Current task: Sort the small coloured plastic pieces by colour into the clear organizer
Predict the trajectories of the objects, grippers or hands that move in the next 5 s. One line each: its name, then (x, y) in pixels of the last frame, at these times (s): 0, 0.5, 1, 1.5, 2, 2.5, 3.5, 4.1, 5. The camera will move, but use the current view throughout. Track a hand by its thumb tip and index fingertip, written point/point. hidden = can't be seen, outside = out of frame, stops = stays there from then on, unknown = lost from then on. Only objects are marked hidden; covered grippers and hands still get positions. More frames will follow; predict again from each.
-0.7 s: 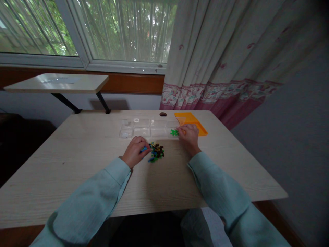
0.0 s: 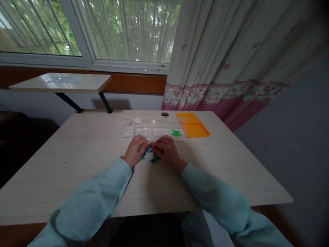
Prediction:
small green plastic piece: (149, 143) (150, 143) (168, 132) hidden hidden hidden hidden hidden hidden
small green plastic piece: hidden hidden hidden hidden hidden hidden (153, 151) (153, 143) (157, 141)
left hand: (149, 143)/(148, 148) (150, 143)/(149, 148) (161, 164)/(158, 147) (161, 158)/(157, 145) (154, 149)/(153, 144) (153, 156)/(152, 150) (153, 152)/(153, 151) (152, 144)/(151, 145) (151, 143)/(153, 144)
right hand: (152, 149)/(150, 145) (154, 146)/(152, 145) (170, 132)/(168, 132) (180, 129)/(179, 130) (179, 130)/(179, 131) (180, 130)/(179, 130) (174, 131)/(172, 131) (157, 148)/(152, 143) (159, 142)/(158, 142)

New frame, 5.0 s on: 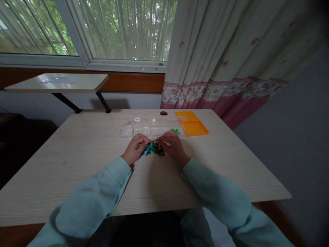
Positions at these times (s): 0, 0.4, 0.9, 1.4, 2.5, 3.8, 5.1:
small green plastic piece: (156, 140) (172, 127) hidden hidden hidden hidden hidden
left hand: (149, 142)/(151, 143) (150, 149)/(151, 147) (150, 154)/(150, 152) (151, 149)/(149, 148) (149, 141)/(149, 143) (146, 144)/(148, 143) (149, 152)/(150, 152)
right hand: (158, 141)/(157, 141) (175, 128)/(174, 128) (182, 128)/(182, 128) (181, 128)/(180, 128) (153, 144)/(151, 141) (177, 130)/(177, 129) (177, 130)/(176, 128)

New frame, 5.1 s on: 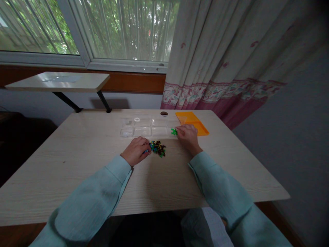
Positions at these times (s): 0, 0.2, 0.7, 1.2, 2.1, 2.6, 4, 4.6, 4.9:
small green plastic piece: hidden hidden (150, 149) (151, 143) (150, 141) (158, 138) hidden hidden hidden
left hand: (150, 152)/(151, 152) (151, 152)/(150, 151) (152, 150)/(150, 150) (148, 143)/(148, 145) (150, 140)/(151, 144) (148, 139)/(151, 140) (150, 148)/(151, 144) (154, 153)/(155, 150) (154, 153)/(155, 150)
right hand: (177, 130)/(176, 128) (177, 130)/(175, 129) (174, 131)/(172, 130) (154, 148)/(153, 145) (153, 145)/(152, 142) (161, 138)/(160, 138) (178, 129)/(177, 130) (175, 129)/(174, 130) (174, 129)/(174, 131)

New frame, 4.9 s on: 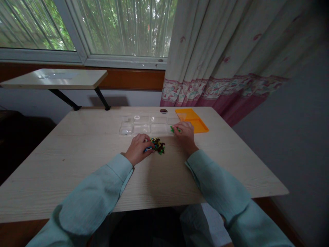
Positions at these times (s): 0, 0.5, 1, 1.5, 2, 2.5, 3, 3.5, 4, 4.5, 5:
small green plastic piece: hidden (151, 142) (150, 138) (150, 139) (151, 140) (152, 139) (174, 127) hidden hidden hidden hidden
left hand: (154, 150)/(154, 147) (152, 143)/(151, 143) (149, 138)/(149, 140) (149, 139)/(149, 141) (150, 139)/(149, 142) (150, 140)/(151, 142) (146, 137)/(148, 138) (147, 139)/(148, 138) (152, 148)/(151, 143) stops
right hand: (174, 127)/(173, 128) (173, 127)/(172, 129) (154, 142)/(152, 139) (153, 142)/(152, 142) (153, 143)/(151, 141) (154, 142)/(152, 141) (175, 126)/(175, 127) (178, 126)/(177, 126) stops

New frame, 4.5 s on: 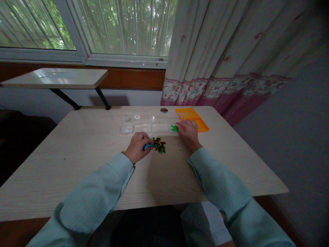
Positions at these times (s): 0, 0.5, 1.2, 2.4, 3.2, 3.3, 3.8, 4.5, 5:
left hand: (152, 147)/(153, 144) (152, 148)/(153, 145) (151, 141)/(151, 140) (150, 138)/(150, 140) (146, 140)/(147, 138) (146, 140)/(147, 138) (147, 140)/(148, 139) (153, 147)/(152, 143) (153, 147)/(152, 143)
right hand: (178, 125)/(177, 124) (178, 125)/(176, 124) (174, 126)/(173, 124) (155, 142)/(153, 141) (181, 124)/(180, 124) (181, 125)/(180, 124) (180, 125)/(178, 124) (176, 125)/(174, 125) (175, 126)/(174, 126)

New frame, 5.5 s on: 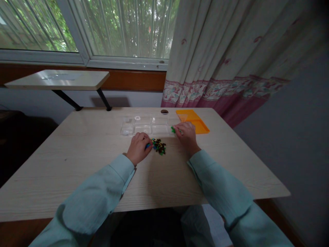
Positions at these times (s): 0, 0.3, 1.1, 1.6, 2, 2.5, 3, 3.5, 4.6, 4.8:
small green plastic piece: hidden (151, 141) (156, 156) (158, 163) (155, 152) (151, 138) (152, 140) (158, 137) hidden hidden
left hand: (152, 146)/(152, 145) (150, 142)/(150, 141) (151, 141)/(151, 140) (159, 167)/(160, 160) (155, 153)/(155, 153) (149, 138)/(149, 141) (151, 139)/(151, 143) (149, 138)/(152, 140) (149, 141)/(150, 140) (151, 145)/(151, 141)
right hand: (175, 128)/(173, 128) (170, 130)/(169, 130) (156, 142)/(151, 141) (161, 136)/(158, 136) (162, 136)/(158, 135) (156, 142)/(153, 139) (154, 143)/(153, 142) (160, 138)/(159, 138) (179, 126)/(177, 126) (179, 126)/(177, 126)

